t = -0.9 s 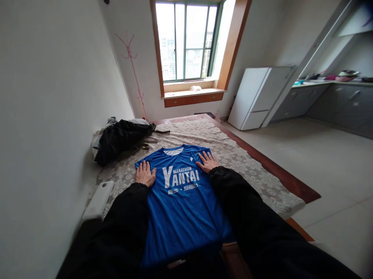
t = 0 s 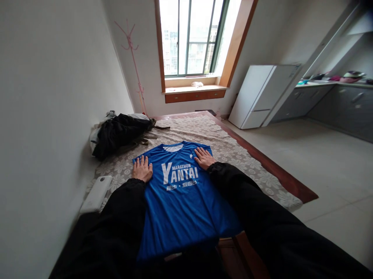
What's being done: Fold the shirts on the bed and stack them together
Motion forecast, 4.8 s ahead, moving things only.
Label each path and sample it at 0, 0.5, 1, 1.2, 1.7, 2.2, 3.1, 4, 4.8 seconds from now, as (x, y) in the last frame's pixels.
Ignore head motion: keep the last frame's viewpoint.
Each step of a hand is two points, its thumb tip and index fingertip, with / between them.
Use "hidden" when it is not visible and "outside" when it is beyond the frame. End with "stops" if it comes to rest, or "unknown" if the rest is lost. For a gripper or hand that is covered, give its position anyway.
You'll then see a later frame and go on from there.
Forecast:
blue marathon T-shirt: (182, 194) (182, 194) (179, 192) (180, 193) (183, 211) (183, 216) (184, 210) (178, 177) (178, 174)
left hand: (151, 165)/(147, 158) (127, 194)/(129, 181) unknown
right hand: (194, 158)/(194, 151) (247, 182)/(234, 181) (234, 240)/(230, 229) (236, 245)/(230, 239) (260, 261)/(253, 256) outside (255, 172)/(255, 174) (204, 141)/(206, 141) (201, 156)/(202, 148)

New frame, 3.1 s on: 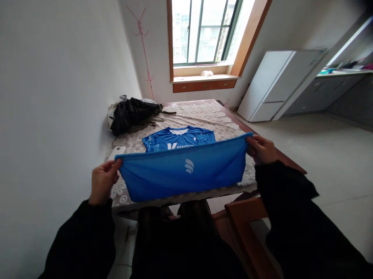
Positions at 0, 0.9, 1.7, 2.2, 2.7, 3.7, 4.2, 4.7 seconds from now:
blue marathon T-shirt: (184, 167) (182, 154) (182, 151) (182, 149) (182, 149) (184, 158) (185, 162) (185, 167)
left hand: (123, 160)/(121, 163) (146, 132)/(145, 131) (157, 140)/(152, 135) (147, 165)/(144, 167) (147, 166)/(146, 171) (142, 176)/(138, 185) (143, 178)/(140, 185) (137, 185)/(134, 193)
right hand: (245, 138)/(245, 141) (207, 123)/(209, 123) (203, 136)/(204, 129) (223, 161)/(225, 162) (223, 156)/(224, 159) (233, 163)/(236, 165) (234, 167)/(237, 169) (237, 171)/(240, 172)

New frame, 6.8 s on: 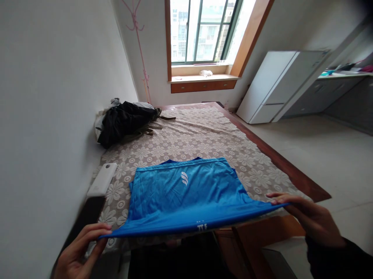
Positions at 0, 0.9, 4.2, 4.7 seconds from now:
blue marathon T-shirt: (189, 198) (185, 178) (189, 210) (190, 210)
left hand: (104, 242)/(106, 238) (136, 165)/(136, 164) unknown
right hand: (284, 207)/(277, 203) (224, 155)/(226, 155) (261, 243)/(257, 233) (265, 250)/(255, 244)

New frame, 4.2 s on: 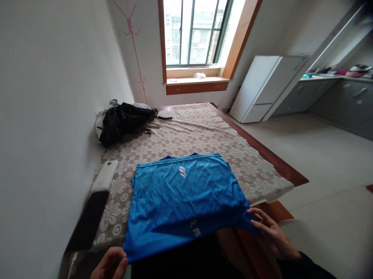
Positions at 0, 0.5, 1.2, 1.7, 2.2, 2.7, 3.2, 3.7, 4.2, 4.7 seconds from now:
blue marathon T-shirt: (188, 200) (188, 200) (188, 193) (186, 192) (186, 192) (183, 178) (183, 178) (178, 179) (174, 183) (183, 179)
right hand: (251, 221)/(247, 215) (254, 226)/(246, 224) (232, 176)/(230, 178) (198, 159)/(197, 157) (197, 153)/(196, 151) (193, 143)/(191, 138) (218, 190)/(211, 173) (148, 159)/(141, 157) (142, 159)/(138, 160) (150, 144)/(149, 144)

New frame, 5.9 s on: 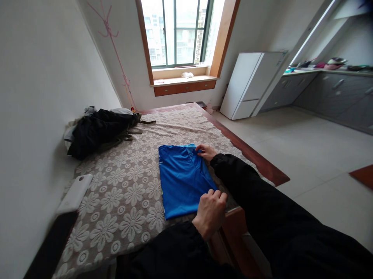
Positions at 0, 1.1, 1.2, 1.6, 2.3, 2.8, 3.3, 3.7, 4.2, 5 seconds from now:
blue marathon T-shirt: (184, 180) (186, 180) (187, 179) (187, 179) (192, 190) (191, 192) (188, 187) (185, 165) (185, 165) (182, 164)
left hand: (221, 206)/(224, 204) (167, 218)/(171, 214) (166, 219)/(171, 215) (163, 219)/(170, 215) (170, 233)/(176, 238) (172, 239)/(176, 243) (168, 221)/(171, 219) (162, 154)/(162, 154) (161, 154)/(159, 153) (160, 158)/(159, 153)
right hand: (197, 154)/(196, 152) (218, 199)/(217, 186) (218, 199)/(218, 188) (219, 199)/(219, 199) (231, 217)/(225, 210) (234, 219)/(227, 212) (228, 196)/(225, 194) (196, 147)/(198, 149) (195, 153)/(196, 146) (201, 167)/(204, 169)

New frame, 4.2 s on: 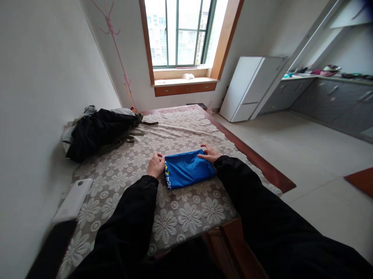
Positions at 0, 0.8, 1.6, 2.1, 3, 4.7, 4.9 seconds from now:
left hand: (165, 158)/(162, 157) (164, 162)/(162, 157) (163, 162)/(161, 155) (162, 161)/(160, 155) (180, 178)/(174, 163) (179, 181)/(171, 164) (179, 181)/(171, 164)
right hand: (199, 157)/(200, 150) (206, 173)/(209, 174) (209, 167)/(213, 171) (200, 159)/(206, 162) (188, 163)/(187, 154) unknown

